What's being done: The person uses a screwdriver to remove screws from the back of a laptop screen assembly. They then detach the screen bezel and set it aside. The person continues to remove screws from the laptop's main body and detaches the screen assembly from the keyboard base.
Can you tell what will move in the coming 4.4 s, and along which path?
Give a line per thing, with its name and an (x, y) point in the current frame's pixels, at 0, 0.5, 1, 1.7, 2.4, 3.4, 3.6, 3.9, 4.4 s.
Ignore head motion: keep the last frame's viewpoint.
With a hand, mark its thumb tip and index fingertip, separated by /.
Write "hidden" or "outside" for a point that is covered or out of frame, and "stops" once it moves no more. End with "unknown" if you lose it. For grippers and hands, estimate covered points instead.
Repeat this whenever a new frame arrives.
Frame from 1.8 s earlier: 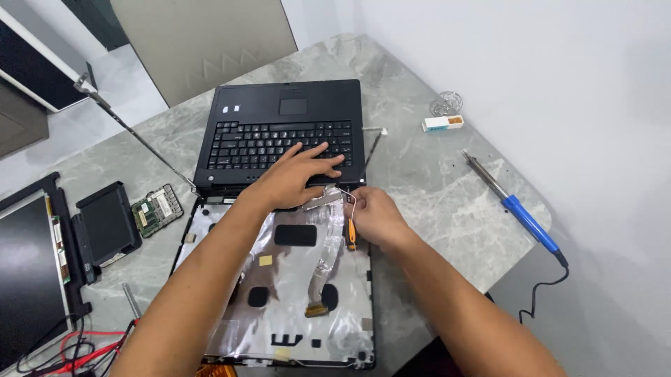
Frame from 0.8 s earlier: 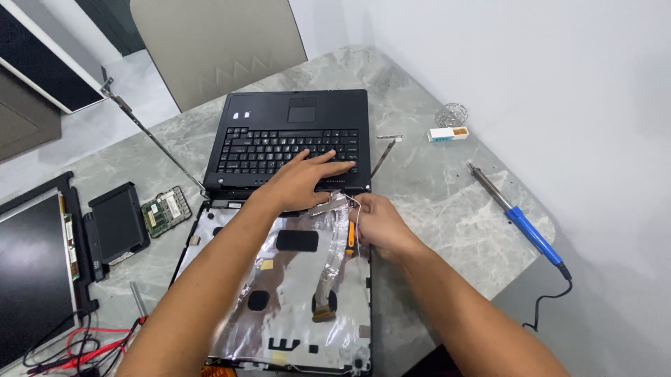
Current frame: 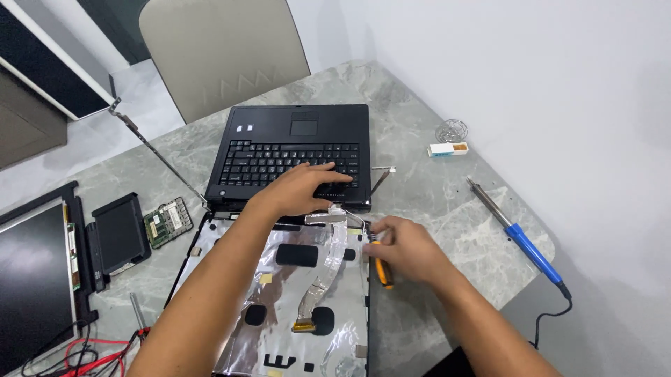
orange and black screwdriver: (381, 264) (424, 254) (422, 250) stops
long black plastic hinge cover strip: (285, 204) (289, 202) (292, 172) (276, 96) (312, 207) (60, 278) (98, 261) (99, 262) (145, 241)
left hand: (329, 207)/(347, 179) (318, 198)/(323, 186) (307, 176)/(328, 167) (232, 195)/(235, 166) (232, 325)/(221, 315) (93, 347)/(79, 333) (111, 305)/(95, 300) (116, 300)/(97, 293) (161, 279)/(138, 282)
right hand: (364, 253)/(375, 236) (414, 239)/(421, 228) (419, 237)/(420, 231) (448, 205)/(440, 202) (295, 291)/(282, 297) (356, 310)/(342, 295) (388, 295)/(377, 281) (400, 289)/(391, 275) (399, 292)/(388, 280)

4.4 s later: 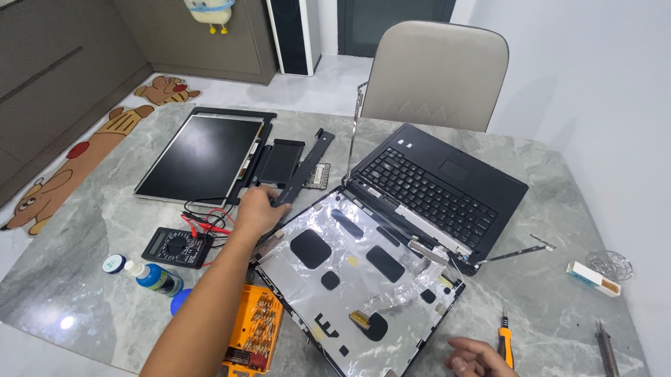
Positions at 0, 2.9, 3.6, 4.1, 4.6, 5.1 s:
long black plastic hinge cover strip: (301, 176) (134, 169) stops
left hand: (291, 207)/(277, 198) (110, 193)/(112, 188) unknown

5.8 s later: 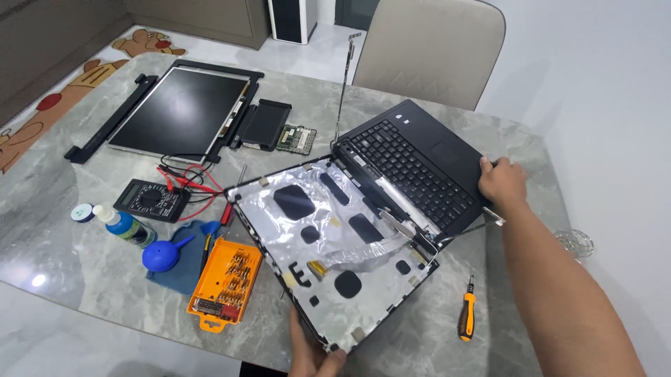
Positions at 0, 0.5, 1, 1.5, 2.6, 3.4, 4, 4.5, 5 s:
orange and black screwdriver: (467, 311) (467, 311) (467, 311) (467, 311) (467, 175) (475, 144) (477, 143) (499, 181) (518, 224)
black laptop with opened lid shell: (386, 199) (382, 198) (371, 198) (365, 202) (360, 193) (375, 189) (374, 190) (375, 198) (385, 208)
left hand: (341, 349)/(294, 301) (290, 286)/(270, 236) (256, 262)/(254, 212) (230, 220)/(243, 179) (268, 221)/(252, 185) (272, 176)/(265, 163) (260, 181)/(258, 170) (259, 151)/(280, 143) (273, 127)/(298, 128)
right hand: (485, 157)/(496, 167) (495, 180)/(505, 188) (489, 195)/(500, 216) (491, 227)/(502, 244) (463, 179)/(463, 183) (453, 148)/(473, 154) (469, 140)/(479, 153) (489, 178)/(500, 193) (515, 220)/(525, 241)

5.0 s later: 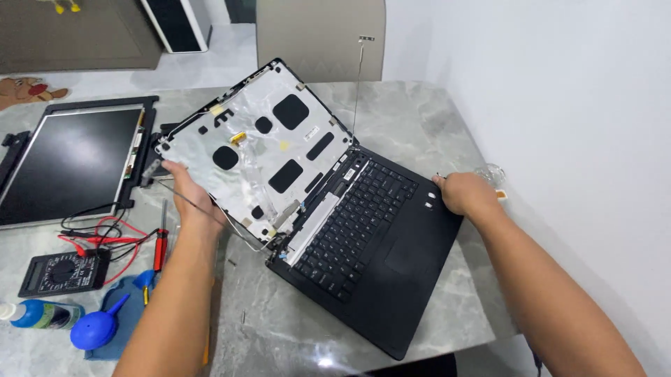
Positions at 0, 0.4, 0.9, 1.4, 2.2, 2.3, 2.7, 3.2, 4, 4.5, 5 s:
orange and black screwdriver: (441, 178) hidden hidden hidden hidden hidden (433, 195) stops
black laptop with opened lid shell: (317, 204) (322, 210) (332, 217) (335, 222) (337, 218) (337, 219) (337, 219) (345, 221) stops
left hand: (166, 161)/(199, 152) (173, 157)/(196, 161) (206, 143)/(225, 147) (227, 142)/(241, 151) (209, 150)/(240, 153) (205, 155)/(234, 159) (233, 256)/(225, 235) (285, 281)/(259, 246) (284, 264)/(268, 229) (282, 267)/(256, 231) (278, 266)/(254, 230)
right hand: (435, 176)/(450, 191) (448, 199)/(457, 203) (471, 243)/(474, 243) (465, 219)/(469, 218) (422, 174)/(430, 166) (424, 179)/(432, 170) (442, 275)/(454, 245) (428, 281)/(446, 246) (409, 263)/(414, 245) (294, 232)/(293, 230) (293, 231)/(291, 229)

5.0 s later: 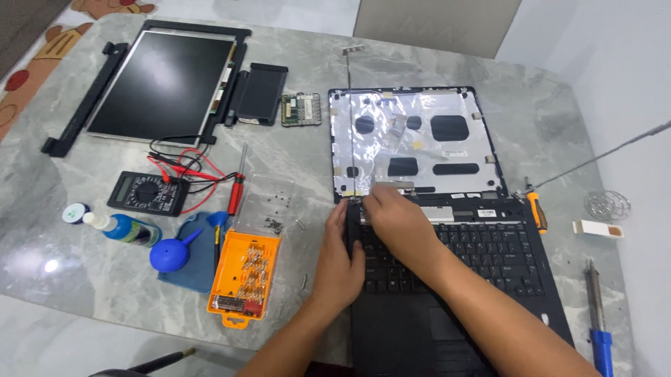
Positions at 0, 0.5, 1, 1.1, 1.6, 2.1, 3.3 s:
left hand: (356, 244)/(340, 200) (359, 240)/(350, 208) (337, 244)/(323, 212) (338, 242)/(323, 210) (351, 223)/(332, 191) (357, 208)/(360, 198) (338, 189)/(341, 172)
right hand: (374, 208)/(371, 206) (308, 222)/(311, 223) (281, 209)/(285, 208) (277, 210)/(277, 203) (573, 206)/(594, 198) (515, 201)/(519, 190) (534, 186)/(531, 181)

